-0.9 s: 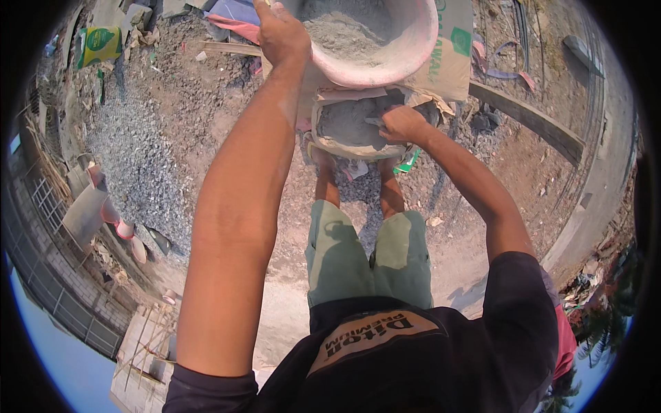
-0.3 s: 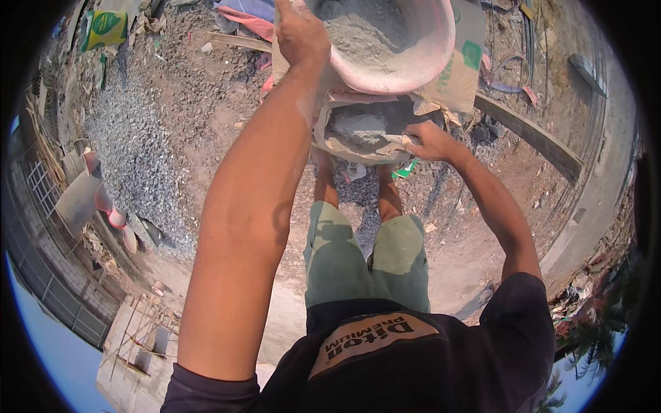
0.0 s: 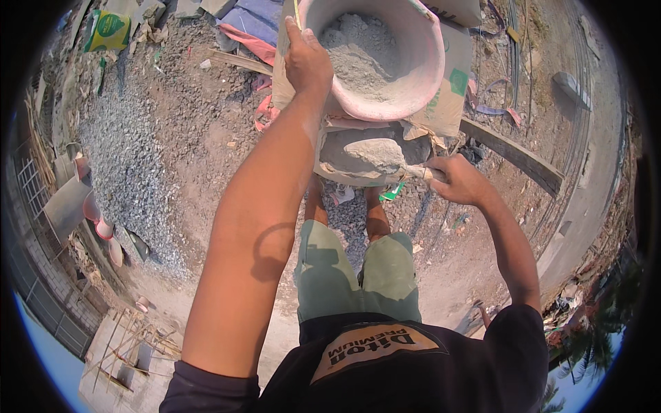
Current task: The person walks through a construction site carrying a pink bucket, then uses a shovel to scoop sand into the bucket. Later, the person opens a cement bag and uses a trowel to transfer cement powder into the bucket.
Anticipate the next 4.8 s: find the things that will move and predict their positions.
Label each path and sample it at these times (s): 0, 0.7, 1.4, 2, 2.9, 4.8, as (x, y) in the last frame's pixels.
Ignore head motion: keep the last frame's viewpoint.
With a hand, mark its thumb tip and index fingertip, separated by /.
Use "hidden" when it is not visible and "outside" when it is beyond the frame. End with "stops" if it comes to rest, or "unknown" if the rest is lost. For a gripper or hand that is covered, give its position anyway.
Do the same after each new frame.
pink plastic bucket: (370, 54) (371, 52) (379, 61) (379, 65) (375, 57) (369, 51)
metal trowel with wooden handle: (393, 160) (416, 65) (389, 153) (375, 162) (385, 154) (400, 142)
left hand: (309, 32)/(287, 20) (312, 32)/(289, 18) (300, 48)/(305, 50) (312, 52)/(313, 56) (311, 31)/(289, 22) (306, 31)/(289, 21)
right hand: (435, 182)/(433, 170) (439, 99)/(445, 85) (401, 162)/(410, 156) (387, 169)/(395, 163) (418, 168)/(424, 165) (413, 156)/(416, 151)

